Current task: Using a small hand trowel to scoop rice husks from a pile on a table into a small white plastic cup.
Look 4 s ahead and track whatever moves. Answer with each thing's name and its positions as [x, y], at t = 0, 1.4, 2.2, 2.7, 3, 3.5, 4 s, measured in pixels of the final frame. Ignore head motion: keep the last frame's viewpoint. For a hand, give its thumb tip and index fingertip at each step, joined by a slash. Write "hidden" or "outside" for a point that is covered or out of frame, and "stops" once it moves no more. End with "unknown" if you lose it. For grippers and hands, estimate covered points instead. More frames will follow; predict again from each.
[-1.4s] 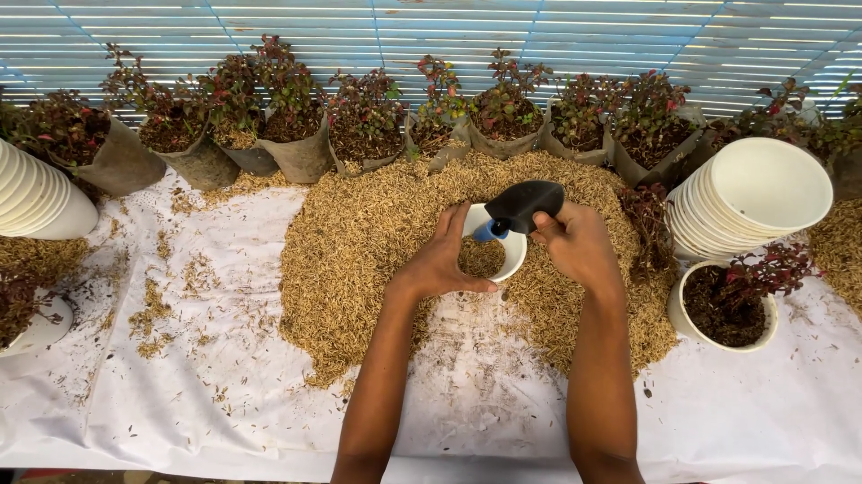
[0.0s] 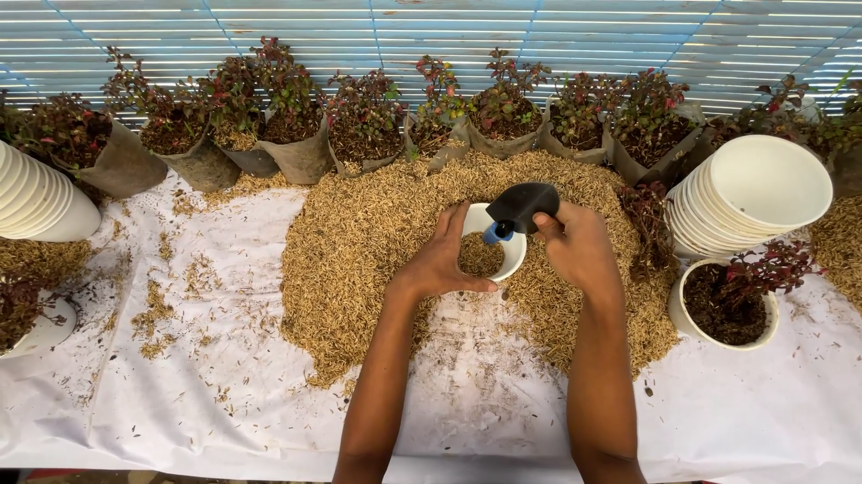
right hand: [540, 215]/[532, 230] [546, 214]/[528, 212] [552, 213]/[539, 218] [536, 219]/[519, 221] [526, 217]/[509, 218] [536, 209]/[521, 213] [549, 221]/[540, 231]

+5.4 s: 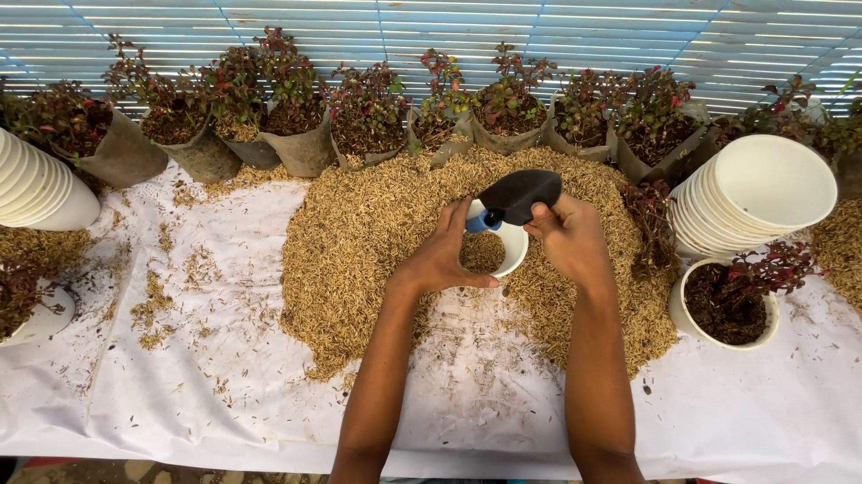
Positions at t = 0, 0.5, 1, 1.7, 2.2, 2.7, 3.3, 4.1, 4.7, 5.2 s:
black hand trowel with blue handle: [506, 206] [511, 215] [521, 216] [522, 223] [512, 224] [513, 209] [518, 218] [504, 216] [515, 209] [521, 216]
right hand: [537, 206]/[520, 203] [541, 214]/[524, 219] [551, 215]/[539, 229] [556, 215]/[538, 217] [544, 217]/[525, 215] [543, 206]/[525, 207] [552, 213]/[534, 216] [538, 208]/[519, 205] [547, 205]/[528, 209] [555, 213]/[541, 223]

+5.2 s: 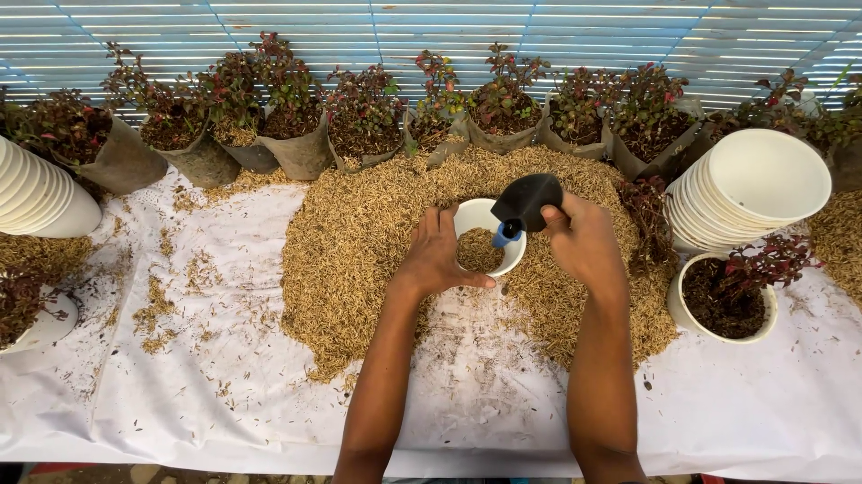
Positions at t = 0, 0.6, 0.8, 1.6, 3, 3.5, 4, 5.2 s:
black hand trowel with blue handle: [519, 215] [504, 226] [496, 225] [508, 208] [512, 212] [503, 215] [517, 212] [526, 204]
left hand: [491, 288]/[455, 209] [492, 291]/[452, 209] [493, 291]/[454, 211] [492, 291]/[453, 212] [493, 291]/[454, 213] [494, 290]/[454, 211] [493, 289]/[454, 211] [488, 286]/[465, 196]
right hand: [551, 211]/[538, 221] [538, 217]/[521, 221] [528, 215]/[507, 215] [539, 207]/[525, 212] [540, 209]/[528, 220] [534, 212]/[517, 217] [553, 210]/[538, 216] [562, 205]/[542, 198]

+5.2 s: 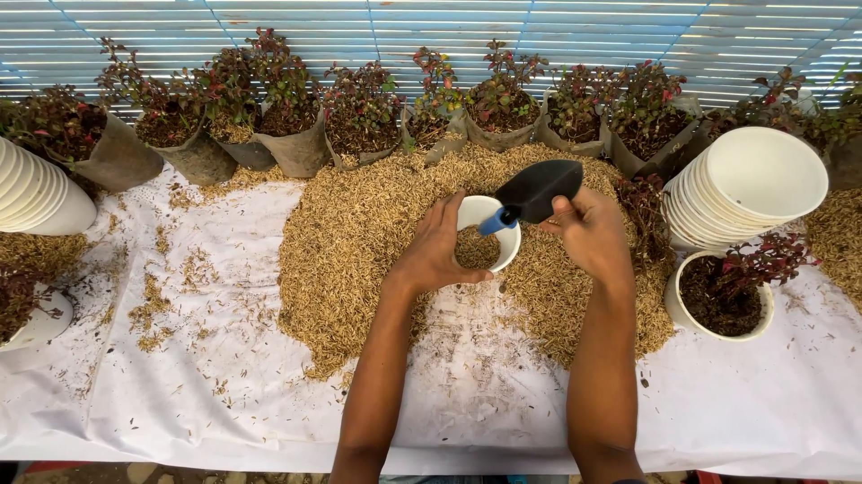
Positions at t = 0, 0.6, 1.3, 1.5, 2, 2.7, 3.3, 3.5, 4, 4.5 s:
black hand trowel with blue handle: [524, 202] [566, 172] [550, 212] [568, 246] [560, 323] [533, 312] [556, 303] [572, 284] [535, 253] [584, 272]
right hand: [559, 202]/[540, 196] [620, 169]/[604, 166] [563, 191]/[540, 186] [552, 245]/[539, 238] [559, 356]/[569, 365] [535, 335]/[536, 308] [567, 331]/[570, 306] [580, 316]/[586, 289] [558, 280]/[546, 258] [595, 305]/[594, 283]

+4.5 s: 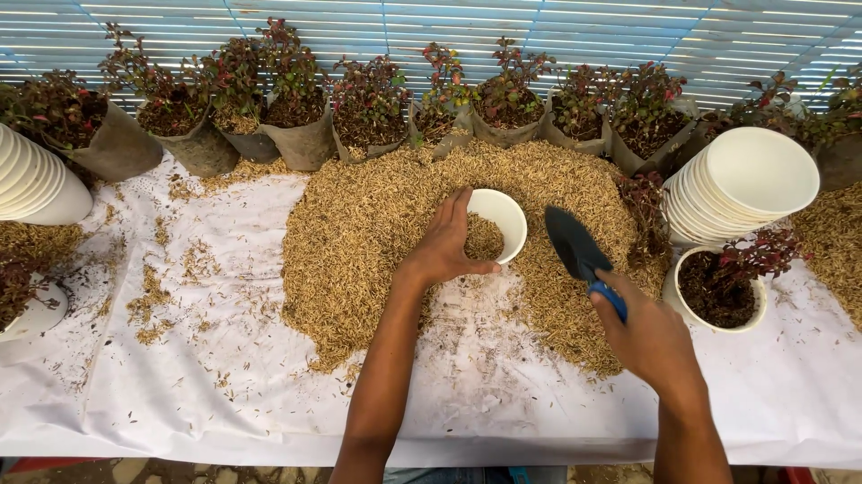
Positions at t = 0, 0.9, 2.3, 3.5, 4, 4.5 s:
black hand trowel with blue handle: [589, 266] [550, 297] [548, 162] [529, 200] [533, 199] [523, 198]
right hand: [600, 298]/[598, 276] [567, 322]/[563, 307] [562, 200]/[562, 175] [536, 202]/[531, 197] [551, 198]/[546, 204] [542, 198]/[533, 199]

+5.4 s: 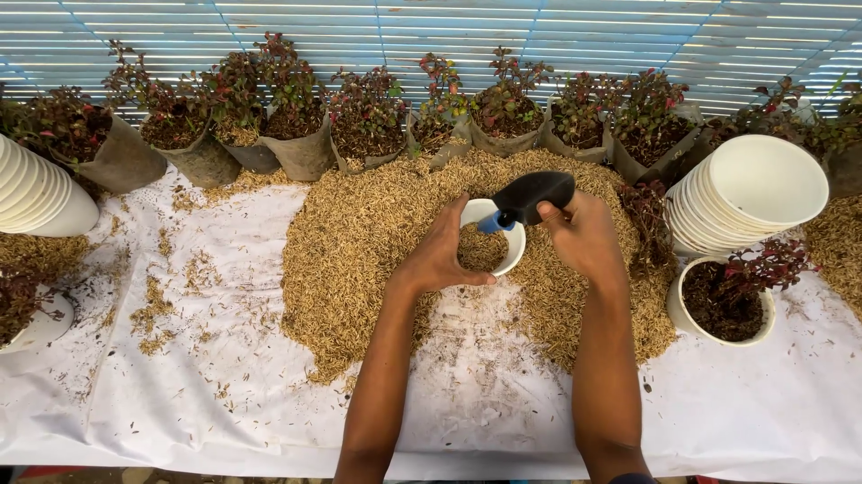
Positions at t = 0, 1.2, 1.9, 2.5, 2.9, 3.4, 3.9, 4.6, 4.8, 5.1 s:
black hand trowel with blue handle: [520, 207] [519, 213] [504, 211] [512, 224] [528, 222] [530, 214] [528, 204] [516, 202] [510, 207] [503, 208]
right hand: [540, 199]/[534, 206] [542, 208]/[529, 206] [533, 208]/[518, 206] [538, 213]/[525, 209] [556, 211]/[545, 211] [553, 209]/[550, 220] [556, 206]/[545, 216] [544, 201]/[531, 206] [536, 205]/[524, 208] [529, 204]/[514, 206]

